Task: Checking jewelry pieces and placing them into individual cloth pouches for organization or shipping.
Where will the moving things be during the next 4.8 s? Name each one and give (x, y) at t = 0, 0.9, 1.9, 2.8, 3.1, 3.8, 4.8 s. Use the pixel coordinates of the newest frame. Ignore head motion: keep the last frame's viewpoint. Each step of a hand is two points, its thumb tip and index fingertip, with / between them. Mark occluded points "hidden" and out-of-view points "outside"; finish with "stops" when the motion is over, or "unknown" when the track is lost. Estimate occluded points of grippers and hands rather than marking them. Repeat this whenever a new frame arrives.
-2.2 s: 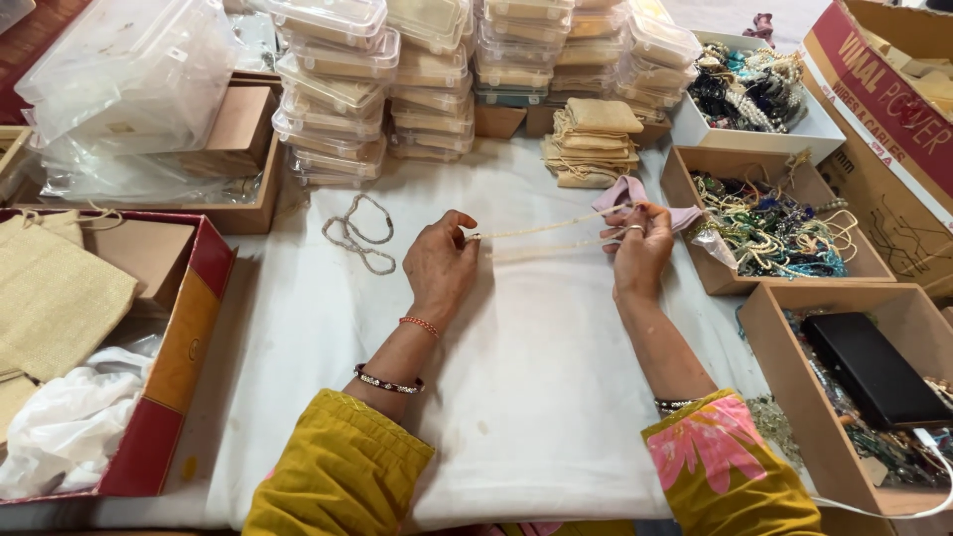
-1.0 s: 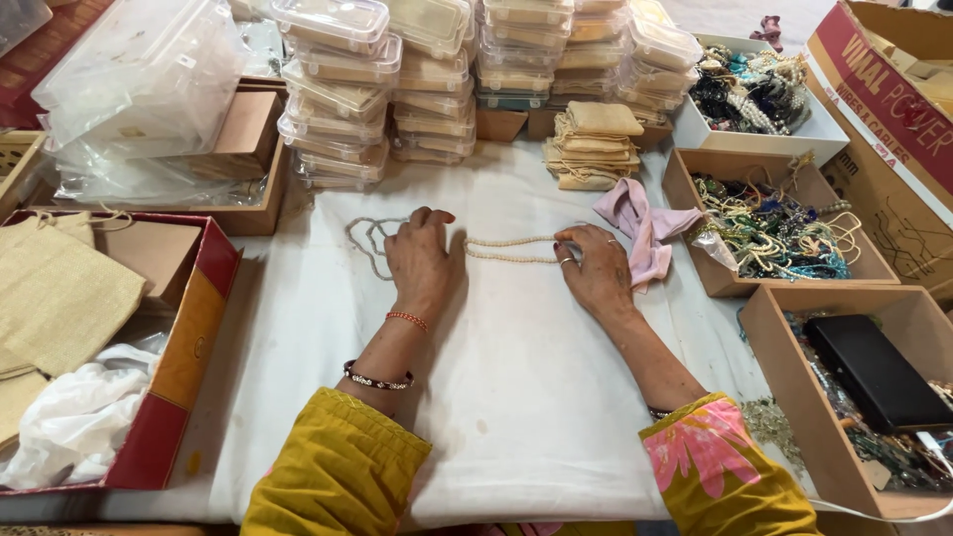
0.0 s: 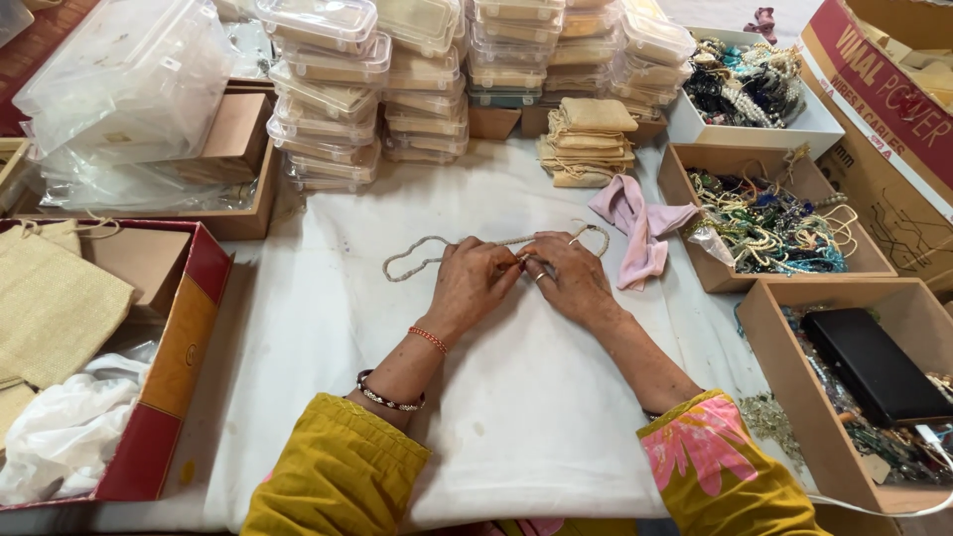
cream bead necklace: (526, 241) (539, 249) (526, 250) (547, 245) (578, 235) (544, 259) (583, 246)
grey bead necklace: (427, 256) (418, 257) (428, 256) (532, 245) (572, 242) (544, 247) (575, 234)
pink cloth: (639, 226) (639, 226) (639, 226) (639, 226) (639, 226) (639, 226) (516, 244)
left hand: (518, 271)/(511, 271) (499, 241)/(496, 250) (518, 265)/(514, 261) (519, 275)/(512, 265) (512, 275)/(509, 264) (476, 248)/(475, 229) (486, 265)/(490, 255)
right hand: (531, 265)/(526, 251) (584, 251)/(584, 243) (528, 256)/(524, 233) (573, 218)/(575, 212) (652, 197)/(647, 196) (622, 210)/(620, 205) (513, 272)/(514, 261)

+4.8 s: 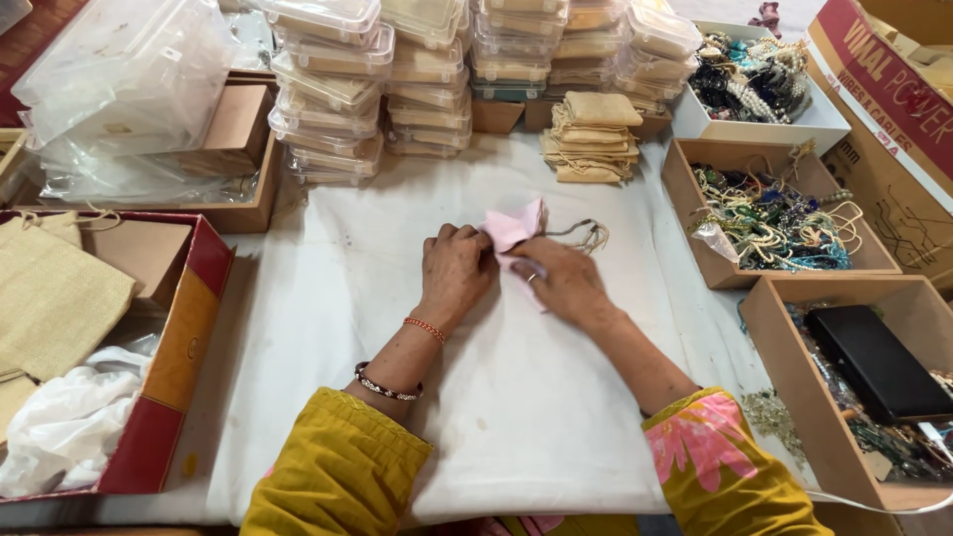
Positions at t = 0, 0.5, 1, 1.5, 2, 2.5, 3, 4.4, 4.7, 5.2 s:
cream bead necklace: (584, 241) (523, 252) (542, 252) (535, 253) (585, 229) (590, 232) (585, 232) (604, 234) (546, 256) (537, 259)
grey bead necklace: (575, 229) (514, 240) (532, 236) (520, 241) (567, 218) (569, 221) (567, 222) (578, 227) (540, 242) (529, 247)
pink cloth: (517, 238) (546, 207) (577, 211) (520, 210) (512, 234) (515, 244) (512, 255) (536, 249) (593, 224) (583, 231)
left hand: (486, 260)/(489, 251) (506, 272)/(501, 262) (503, 274)/(503, 268) (507, 276)/(501, 270) (522, 281)/(516, 220) (521, 262)/(531, 262) (497, 266)/(499, 256) (506, 275)/(491, 272) stops
right hand: (512, 268)/(514, 257) (554, 234)/(558, 221) (606, 239)/(599, 224) (548, 252)/(543, 241) (522, 266)/(520, 256) (523, 266)/(497, 241) (520, 272)/(498, 229) (539, 265)/(520, 246) (603, 235)/(592, 216) (589, 248)/(566, 229)

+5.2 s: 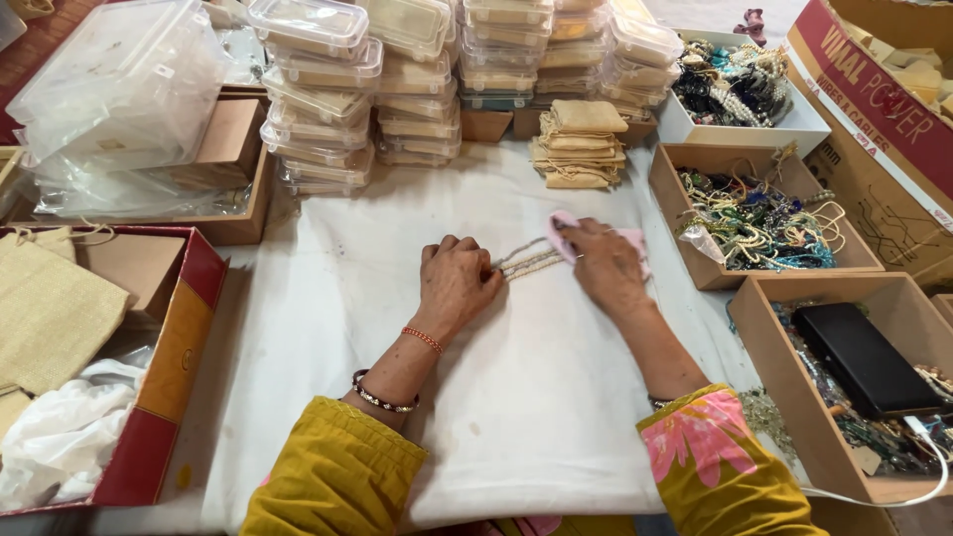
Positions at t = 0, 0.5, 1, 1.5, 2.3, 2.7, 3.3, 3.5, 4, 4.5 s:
cream bead necklace: (533, 264) (603, 241) (598, 246) (529, 267) (598, 244) (538, 262) (529, 266) (532, 264) (534, 263) (512, 271)
grey bead necklace: (526, 252) (578, 231) (574, 225) (520, 250) (579, 221) (529, 244) (520, 248) (521, 247) (525, 245) (571, 221)
pink cloth: (578, 235) (533, 256) (515, 257) (558, 237) (516, 251) (577, 230) (560, 236) (560, 231) (575, 234) (546, 250)
right hand: (585, 252)/(562, 234) (535, 273)/(511, 255) (529, 273)/(510, 246) (573, 248)/(560, 230) (532, 262)/(520, 243) (583, 244)/(579, 231) (567, 250)/(560, 237) (570, 246)/(562, 230) (572, 247)/(572, 238) (537, 261)/(531, 250)

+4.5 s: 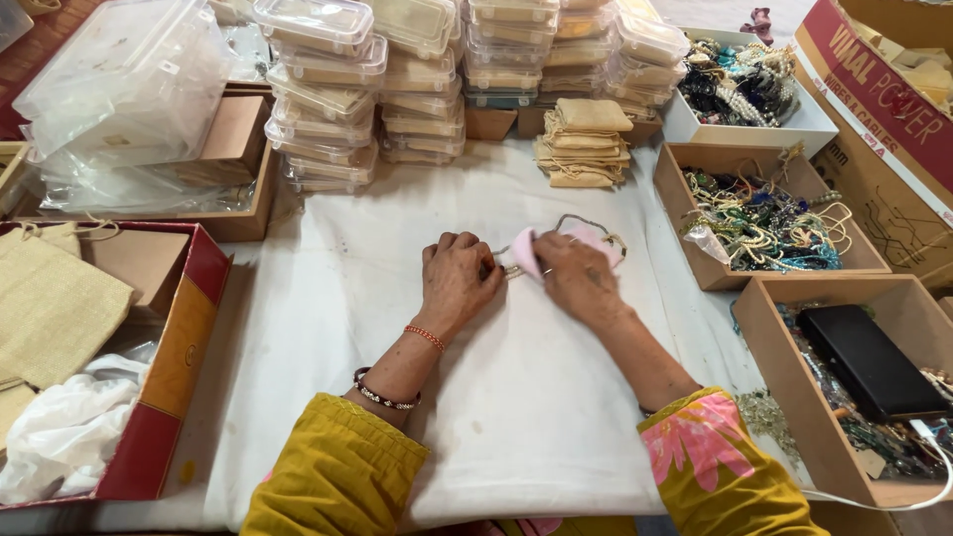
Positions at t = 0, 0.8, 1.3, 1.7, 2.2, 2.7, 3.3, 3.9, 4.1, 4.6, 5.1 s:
cream bead necklace: (514, 271) (533, 265) (605, 247) (533, 263) (530, 261) (506, 269) (608, 246) (608, 246) (524, 274) (607, 247) (536, 270)
grey bead necklace: (573, 220) (529, 241) (572, 220) (523, 242) (525, 242) (572, 225) (587, 233) (594, 234) (520, 269) (597, 236) (528, 267)
pink cloth: (548, 250) (572, 239) (536, 256) (567, 231) (574, 236) (543, 256) (535, 256) (529, 258) (542, 250) (529, 261) (557, 236)
left hand: (499, 273)/(489, 271) (500, 273)/(489, 272) (501, 278)/(491, 270) (493, 267)/(486, 267) (483, 267)/(476, 266) (485, 268)/(477, 263) (507, 281)/(493, 276) (510, 284)/(497, 272) (507, 281)/(497, 279) (509, 283)/(495, 277) (517, 285)/(503, 272)
right hand: (540, 260)/(533, 250) (578, 249)/(575, 236) (533, 274)/(527, 257) (576, 245)/(576, 229) (582, 249)/(584, 234) (539, 271)/(531, 255) (539, 276)/(524, 256) (526, 276)/(524, 261) (552, 269)/(548, 247) (528, 276)/(519, 259) (565, 249)/(566, 234)

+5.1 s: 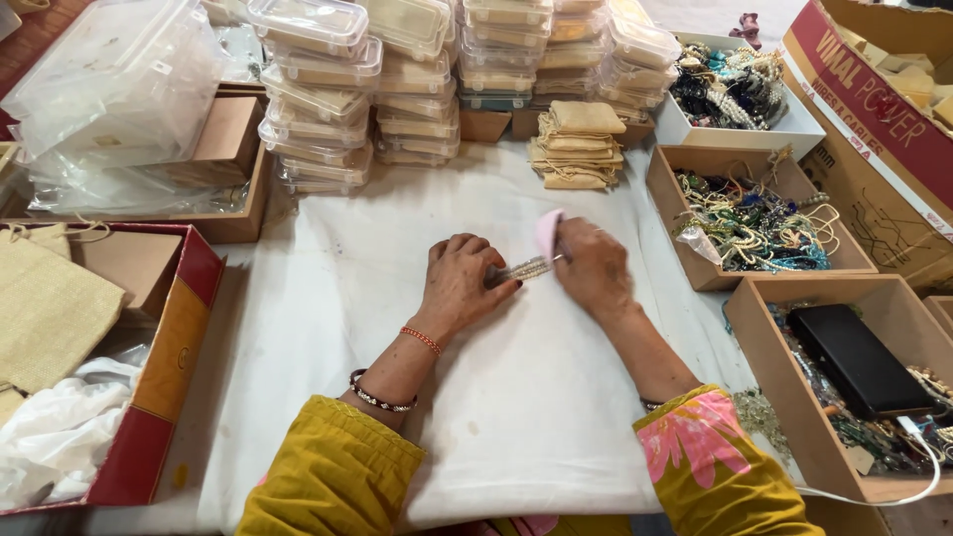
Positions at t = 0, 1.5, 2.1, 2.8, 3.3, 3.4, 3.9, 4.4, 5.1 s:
cream bead necklace: (530, 270) (596, 254) (599, 253) (600, 254) (528, 263) (507, 270) (536, 264) (515, 257) (505, 243)
grey bead necklace: (523, 266) (590, 246) (592, 245) (594, 247) (522, 259) (503, 265) (532, 258) (516, 263) (502, 267)
pink cloth: (551, 235) (527, 258) (526, 260) (526, 256) (556, 235) (523, 247) (575, 235) (558, 239) (530, 250)
left hand: (512, 284)/(497, 272) (496, 277)/(483, 271) (498, 276)/(485, 273) (497, 276)/(485, 274) (499, 275)/(488, 266) (503, 278)/(493, 267) (498, 278)/(492, 271) (481, 246)/(477, 242) (490, 240)/(488, 236)
right hand: (559, 248)/(560, 234) (528, 275)/(514, 255) (521, 275)/(519, 263) (519, 273)/(517, 257) (563, 246)/(562, 236) (538, 260)/(535, 251) (581, 244)/(586, 231) (563, 251)/(566, 238) (528, 259)/(535, 246)

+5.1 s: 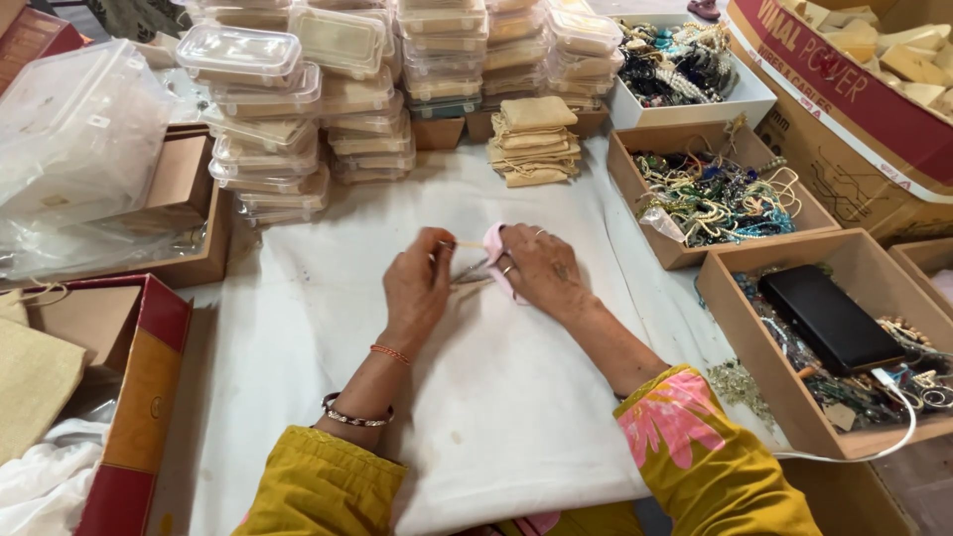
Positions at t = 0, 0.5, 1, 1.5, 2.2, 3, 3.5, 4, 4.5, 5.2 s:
cream bead necklace: (471, 249) (555, 245) (482, 242) (488, 252) (481, 258) hidden hidden (482, 260) (474, 263) (480, 244)
grey bead necklace: (471, 272) (560, 239) (487, 262) (492, 262) (491, 267) (530, 251) (556, 241) (486, 269) (480, 270) (481, 262)
pink cloth: (497, 252) (477, 251) (532, 250) (515, 247) (501, 248) (489, 249) (483, 254) (502, 248) (497, 244) (525, 251)
left hand: (454, 248)/(452, 244) (477, 278)/(476, 257) (447, 247)/(449, 253) (466, 258)/(470, 264) (476, 267)/(476, 265) (476, 278)/(476, 267) (477, 281)/(475, 255) (472, 266)/(470, 258) (458, 262)/(451, 238) (444, 245)/(440, 245)
right hand: (497, 261)/(502, 247) (490, 261)/(489, 246) (531, 238)/(541, 223) (512, 245)/(519, 231) (507, 252)/(512, 236) (500, 257)/(501, 244) (493, 264)/(493, 241) (503, 251)/(510, 235) (510, 249)/(511, 238) (536, 237)/(538, 226)

